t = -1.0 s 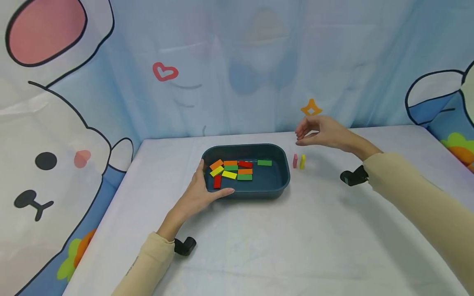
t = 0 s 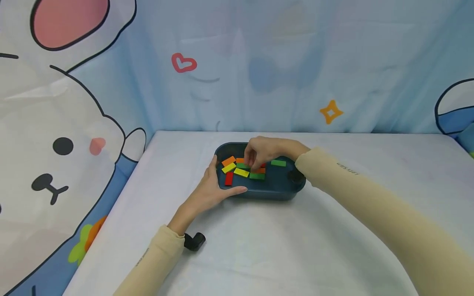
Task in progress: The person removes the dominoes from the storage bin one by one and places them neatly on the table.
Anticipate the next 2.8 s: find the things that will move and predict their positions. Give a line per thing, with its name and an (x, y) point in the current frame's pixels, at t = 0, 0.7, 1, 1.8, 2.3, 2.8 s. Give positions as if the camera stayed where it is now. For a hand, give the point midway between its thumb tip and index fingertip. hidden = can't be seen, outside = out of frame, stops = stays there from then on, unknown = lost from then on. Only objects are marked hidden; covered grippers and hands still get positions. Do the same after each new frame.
green domino: (257, 176) (257, 178) (257, 179) (258, 180) (257, 181) (262, 153)
right hand: (262, 169) (264, 175) (266, 178) (265, 180) (265, 182) (275, 153)

